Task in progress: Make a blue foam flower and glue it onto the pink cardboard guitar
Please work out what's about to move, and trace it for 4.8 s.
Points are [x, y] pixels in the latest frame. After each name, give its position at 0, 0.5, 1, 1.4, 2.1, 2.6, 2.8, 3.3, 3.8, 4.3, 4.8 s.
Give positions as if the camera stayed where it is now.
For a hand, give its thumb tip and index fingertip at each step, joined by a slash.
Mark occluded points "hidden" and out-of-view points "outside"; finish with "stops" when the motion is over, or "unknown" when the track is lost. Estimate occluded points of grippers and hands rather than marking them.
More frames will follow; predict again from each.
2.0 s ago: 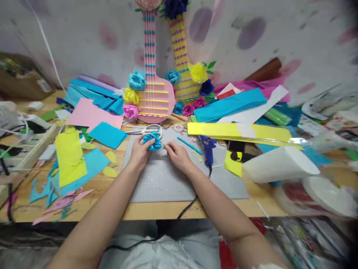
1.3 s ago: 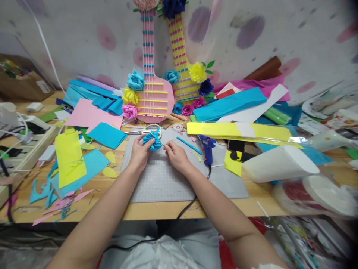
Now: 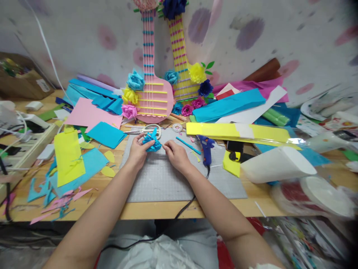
blue paper flower: [152, 141] [151, 141] [151, 140] [151, 139] [140, 135] [158, 148] [158, 148] [160, 143] [160, 145] [156, 143] [157, 138]
thin wooden stick: [162, 144] [162, 144] [162, 144] [163, 143] [170, 140] [176, 136] [173, 138] [170, 138] [166, 139] [157, 142] [158, 142]
left hand: [156, 141]/[146, 133] [156, 140]/[145, 133] [155, 139]/[143, 132] [154, 139]/[142, 132] [144, 136]/[134, 127] [160, 153]/[156, 138] [159, 151]/[155, 138] [162, 145]/[161, 139] [158, 144]/[161, 142] [151, 141]/[154, 138] [153, 141]/[154, 137]
right hand: [164, 146]/[163, 149] [164, 146]/[163, 149] [164, 145]/[163, 147] [166, 145]/[166, 145] [172, 144]/[174, 145] [167, 146]/[168, 141] [166, 146]/[166, 144] [164, 143]/[164, 141] [161, 147]/[162, 140] [161, 145]/[163, 152] [162, 144]/[163, 150]

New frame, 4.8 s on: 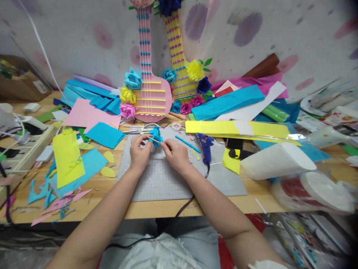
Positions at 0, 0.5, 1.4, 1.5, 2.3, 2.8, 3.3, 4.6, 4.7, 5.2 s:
blue paper flower: [156, 137] [158, 139] [159, 134] [160, 134] [151, 132] [150, 129] [149, 130] stops
left hand: [152, 140]/[153, 137] [153, 137]/[152, 134] [152, 137]/[151, 132] [152, 137]/[150, 133] [146, 137]/[141, 138] [148, 137]/[141, 134] stops
right hand: [161, 144]/[162, 149] [161, 143]/[163, 148] [157, 145]/[157, 148] [157, 145]/[157, 148] [156, 149]/[158, 152] [160, 146]/[159, 151] stops

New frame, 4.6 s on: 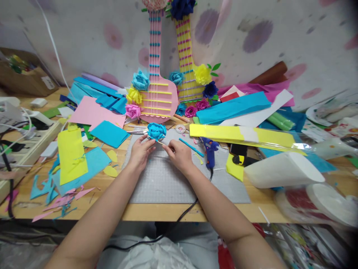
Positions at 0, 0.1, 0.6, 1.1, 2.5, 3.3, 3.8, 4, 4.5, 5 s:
blue paper flower: [157, 132] [157, 132] [156, 133] [168, 140] [173, 139] [171, 139] [162, 135] [160, 134] stops
thin wooden stick: [160, 143] [160, 144] [161, 144] [180, 166] [182, 169] [181, 164] [168, 149] [165, 146] stops
left hand: [155, 140]/[148, 135] [155, 140]/[148, 135] [158, 141]/[147, 136] [167, 148]/[158, 139] [167, 146]/[160, 142] [171, 145]/[156, 143] [164, 141]/[154, 142] [160, 141]/[154, 139] [161, 144]/[157, 139] [158, 142]/[151, 138]
right hand: [163, 145]/[168, 150] [163, 145]/[168, 151] [163, 147]/[165, 153] [169, 138]/[173, 132] [173, 138]/[172, 137] [172, 137]/[171, 137] [168, 144]/[171, 144] [167, 148]/[171, 151] [169, 147]/[171, 153] [166, 149]/[168, 150]

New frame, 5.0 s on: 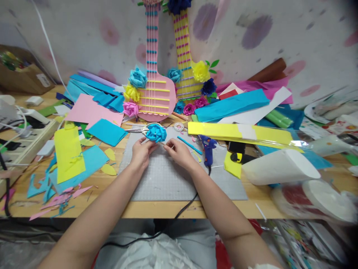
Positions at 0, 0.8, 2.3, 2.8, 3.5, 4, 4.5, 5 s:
blue paper flower: [156, 133] [154, 138] [159, 144] stops
left hand: [156, 140]/[149, 137] [154, 137]/[153, 137] [164, 149]/[156, 132] [166, 148]/[159, 134] [167, 146]/[160, 135] [166, 147]/[159, 137] [168, 147]/[160, 134] [167, 147]/[159, 134]
right hand: [165, 147]/[166, 149] [166, 150]/[167, 150] [167, 141]/[161, 132] [167, 142]/[161, 138] [164, 143]/[162, 140] [163, 145]/[162, 143] [169, 141]/[170, 142] [167, 143]/[168, 145]

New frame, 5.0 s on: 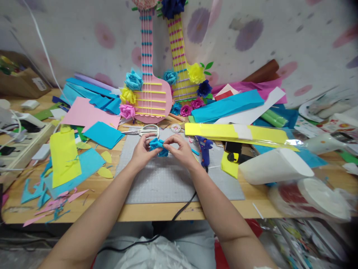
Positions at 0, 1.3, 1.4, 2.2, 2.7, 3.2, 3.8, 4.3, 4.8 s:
blue paper flower: [158, 146] [158, 145] [162, 138] [153, 155] [154, 154] [156, 153] [153, 154] stops
thin wooden stick: hidden hidden hidden [163, 148] [165, 151] [166, 145] [168, 142] [168, 143] [167, 139]
left hand: [164, 149]/[156, 135] [140, 130]/[146, 135] [138, 130]/[145, 135] [143, 133]/[143, 134] [156, 160]/[153, 140] [160, 163]/[154, 136] [126, 135]/[120, 126] [116, 139]/[111, 137] unknown
right hand: [163, 145]/[164, 146] [163, 141]/[168, 133] [163, 141]/[167, 130] [168, 152]/[165, 140] [172, 154]/[167, 148] [175, 152]/[171, 145] [173, 147]/[175, 149] [173, 147]/[175, 150] [165, 138]/[170, 141]

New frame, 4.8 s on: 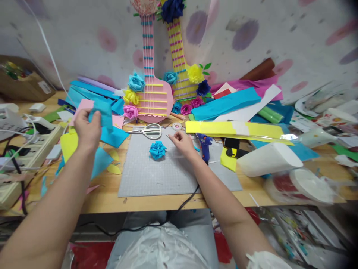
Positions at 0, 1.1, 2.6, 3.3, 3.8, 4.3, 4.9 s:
right hand: [168, 137]/[173, 139] [163, 136]/[167, 129] [161, 138]/[166, 133] [161, 140]/[163, 138] [163, 141]/[164, 139] [166, 139]/[165, 139] [167, 140]/[165, 140]

